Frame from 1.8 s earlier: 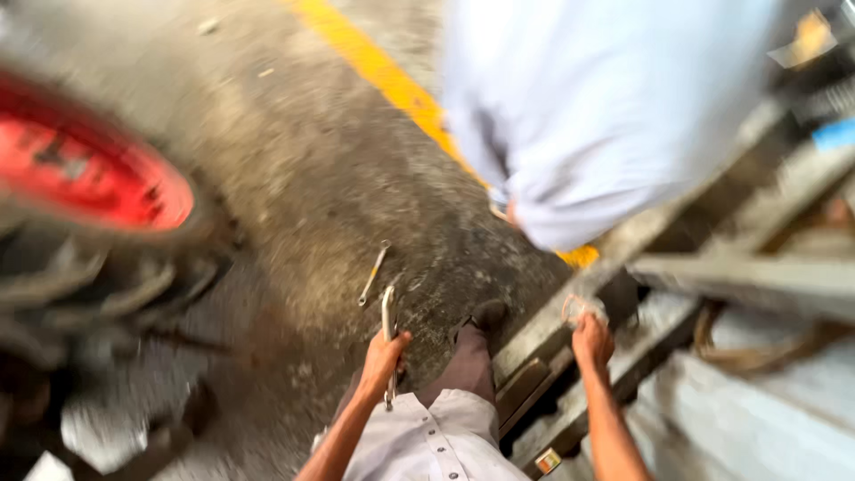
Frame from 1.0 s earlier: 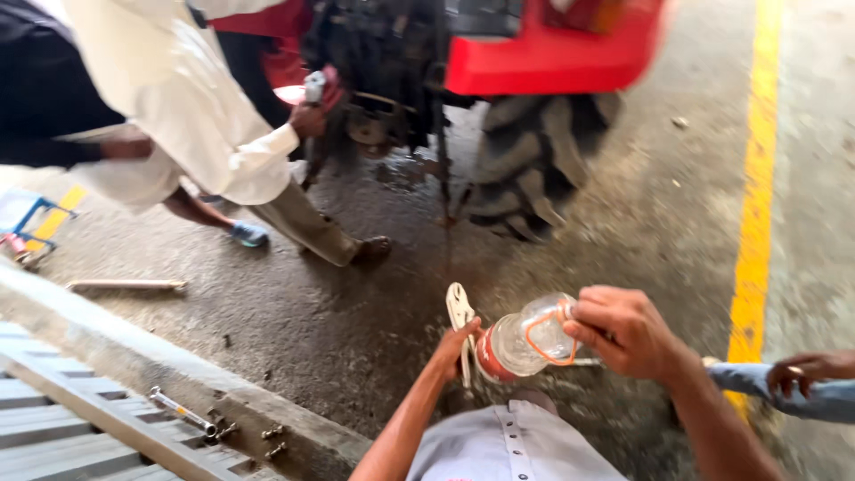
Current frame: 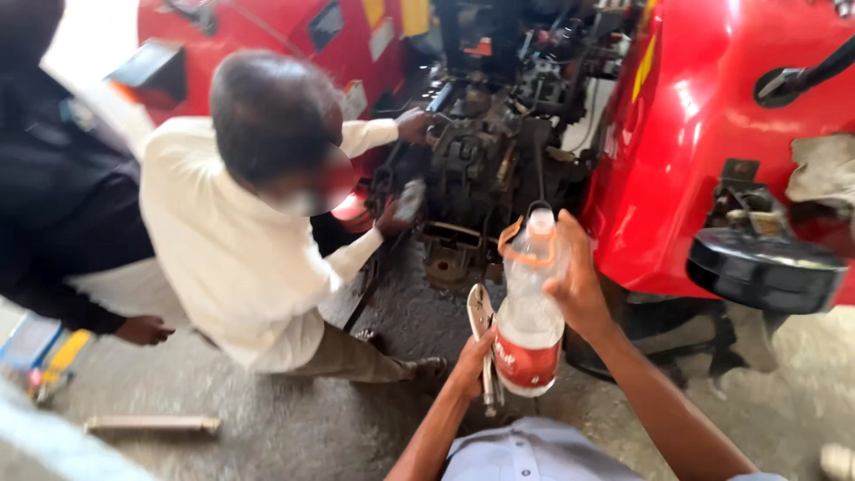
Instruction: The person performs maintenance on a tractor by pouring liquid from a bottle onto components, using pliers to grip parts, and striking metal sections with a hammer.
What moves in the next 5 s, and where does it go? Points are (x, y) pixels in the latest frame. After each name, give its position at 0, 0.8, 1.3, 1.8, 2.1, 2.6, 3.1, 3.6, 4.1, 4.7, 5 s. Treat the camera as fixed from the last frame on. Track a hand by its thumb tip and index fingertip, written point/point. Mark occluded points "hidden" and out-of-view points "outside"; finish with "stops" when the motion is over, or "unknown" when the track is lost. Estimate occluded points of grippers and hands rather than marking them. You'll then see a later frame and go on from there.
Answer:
clear plastic bottle with red label: (530, 310) (486, 205) (484, 196) (508, 186) (513, 204) (511, 202) (519, 186) (507, 215) (515, 206) (556, 259) (572, 273)
silver locking pliers: (484, 341) (479, 276) (482, 266) (490, 259) (505, 274) (503, 275) (502, 258) (504, 289) (500, 275) (515, 303) (527, 318)
left hand: (494, 326)/(508, 319) (479, 253)/(497, 258) (478, 241)/(494, 244) (494, 237)/(507, 246) (504, 252)/(523, 257) (503, 253)/(519, 257) (507, 240)/(518, 248) (504, 265)/(521, 267) (504, 255)/(518, 259) (526, 288)/(538, 295) (540, 303)/(552, 311)
right hand: (538, 284)/(562, 214) (475, 183)/(472, 179) (473, 176)/(469, 174) (506, 170)/(505, 160) (502, 181)/(499, 180) (501, 180)/(500, 178) (518, 172)/(521, 159) (492, 191)/(491, 195) (511, 190)/(513, 182) (541, 259)/(581, 224) (556, 276)/(597, 237)

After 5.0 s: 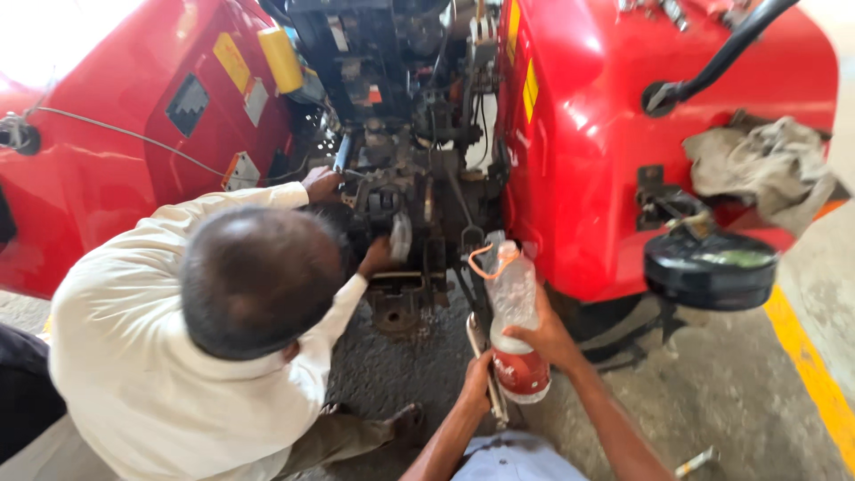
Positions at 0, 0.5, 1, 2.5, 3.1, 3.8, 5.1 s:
clear plastic bottle with red label: (516, 321) (521, 332) (499, 280) (464, 167) (477, 197) (459, 208) (460, 210)
silver locking pliers: (486, 367) (511, 387) (509, 337) (433, 201) (452, 228) (436, 238) (440, 238)
left hand: (493, 349)/(507, 352) (507, 359)/(525, 361) (495, 310)/(515, 302) (421, 184)/(433, 173) (435, 203)/(442, 194) (428, 220)/(433, 212) (428, 219)/(436, 211)
right hand: (503, 330)/(525, 276) (496, 319)/(497, 275) (466, 263)/(460, 249) (420, 168)/(431, 112) (434, 188)/(429, 159) (427, 204)/(425, 163) (430, 206)/(429, 162)

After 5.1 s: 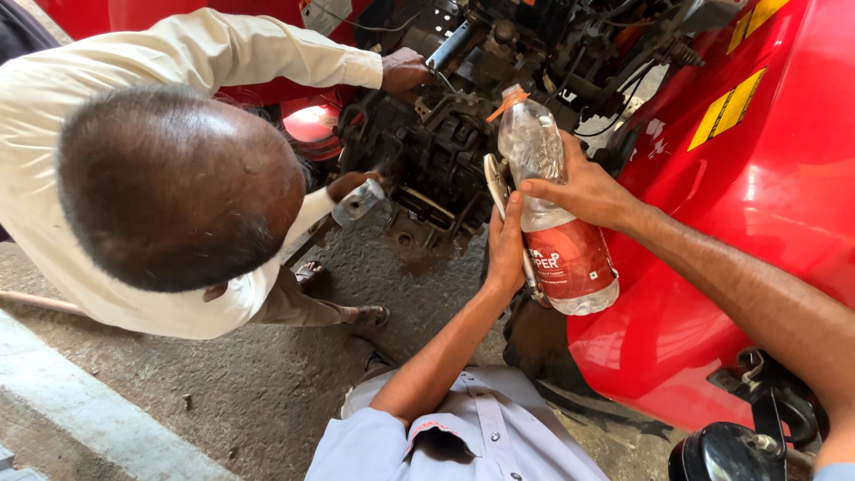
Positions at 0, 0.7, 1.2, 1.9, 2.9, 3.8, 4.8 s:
clear plastic bottle with red label: (553, 207) (532, 228) (499, 229) (507, 250) (532, 276) (510, 227) (493, 236)
silver locking pliers: (510, 220) (489, 233) (461, 227) (479, 208) (482, 248) (467, 229) (458, 236)
left hand: (512, 196)/(523, 186) (490, 210)/(501, 199) (468, 208)/(476, 208) (494, 215)/(487, 223) (503, 239)/(503, 244) (493, 219)/(479, 226) (476, 224)/(468, 229)
right hand: (527, 187)/(553, 129) (503, 199)/(520, 155) (482, 192)/(491, 175) (509, 236)/(546, 200) (550, 239)/(541, 213) (522, 204)/(519, 177) (493, 206)/(495, 187)

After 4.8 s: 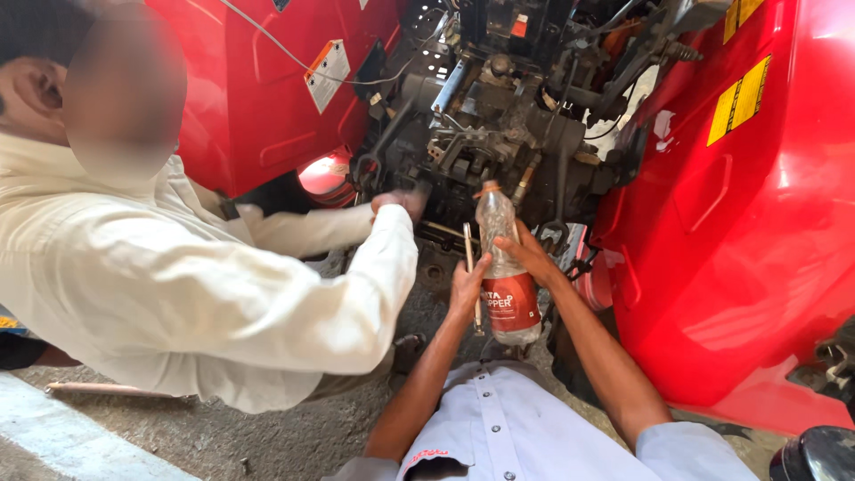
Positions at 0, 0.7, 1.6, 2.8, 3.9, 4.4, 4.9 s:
clear plastic bottle with red label: (506, 267) (510, 272) (476, 254) (509, 258) (475, 265) (427, 227) (437, 247)
silver locking pliers: (472, 271) (474, 276) (441, 265) (472, 261) (445, 270) (401, 218) (411, 243)
left hand: (487, 257)/(481, 262) (494, 263)/(486, 268) (449, 244)/(444, 249) (483, 244)/(481, 255) (458, 255)/(450, 264) (416, 205)/(400, 216) (425, 238)/(415, 246)
right hand: (499, 240)/(499, 218) (506, 256)/(517, 220) (455, 219)/(455, 209) (491, 223)/(493, 209) (467, 239)/(473, 219) (435, 187)/(432, 184) (436, 221)/(446, 200)

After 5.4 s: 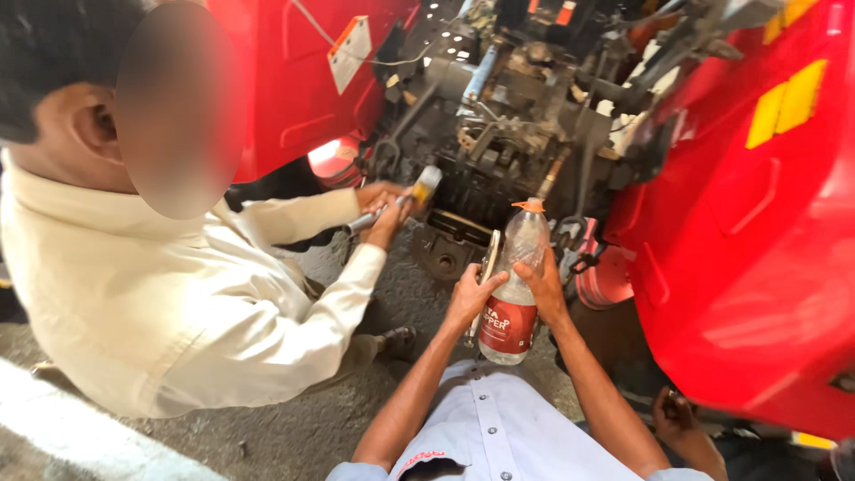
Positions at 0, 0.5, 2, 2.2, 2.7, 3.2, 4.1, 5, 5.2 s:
clear plastic bottle with red label: (514, 285) (512, 287) (511, 239) (533, 250) (814, 303) outside outside outside outside
silver locking pliers: (485, 278) (479, 283) (472, 244) (483, 248) (488, 277) (561, 355) (584, 474) outside outside
left hand: (504, 275)/(488, 272) (498, 277)/(484, 275) (489, 234)/(482, 237) (503, 240)/(498, 243) (509, 267)/(508, 264) (565, 386)/(577, 369) outside outside outside
right hand: (520, 266)/(529, 241) (512, 270)/(526, 236) (505, 233)/(524, 187) (524, 256)/(560, 202) (828, 337)/outside outside outside outside outside

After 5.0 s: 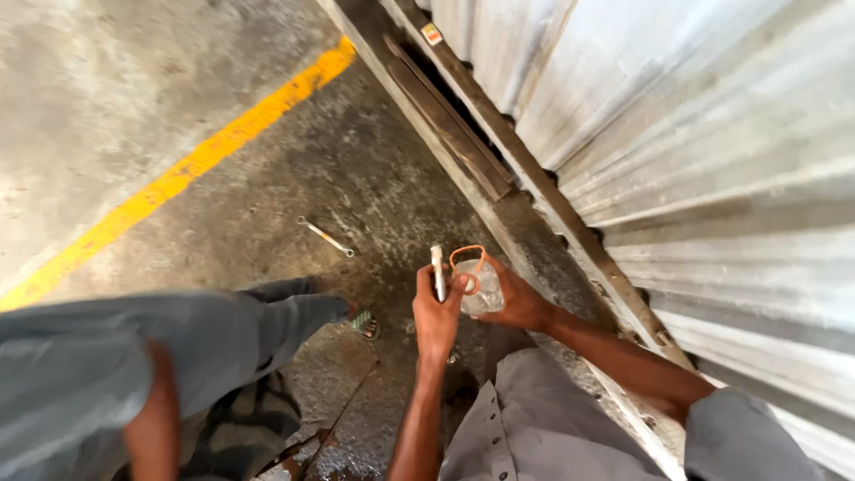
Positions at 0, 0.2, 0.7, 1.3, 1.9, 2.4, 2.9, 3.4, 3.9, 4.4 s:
clear plastic bottle with red label: (477, 283) (504, 267) (530, 225) (531, 216) (531, 216) hidden hidden hidden hidden hidden
silver locking pliers: (438, 274) (478, 271) (529, 228) (505, 249) (391, 332) (320, 452) (275, 463) (277, 454) (253, 435) (238, 457)
metal bolt: hidden hidden hidden hidden hidden hidden (188, 466) (115, 467) outside outside
left hand: (464, 276)/(445, 269) (496, 261)/(485, 252) (535, 238)/(521, 222) (515, 240)/(508, 236) (400, 324)/(382, 309) (322, 429)/(314, 424) (264, 440)/(262, 436) (272, 436)/(260, 426) (277, 411)/(243, 421) (269, 434)/(228, 451)
right hand: (478, 320)/(481, 254) (501, 295)/(507, 238) (520, 254)/(548, 225) (522, 249)/(544, 245) (429, 347)/(426, 351) (347, 446)/(318, 440) (183, 457)/(179, 477) (103, 455)/(115, 457) outside outside

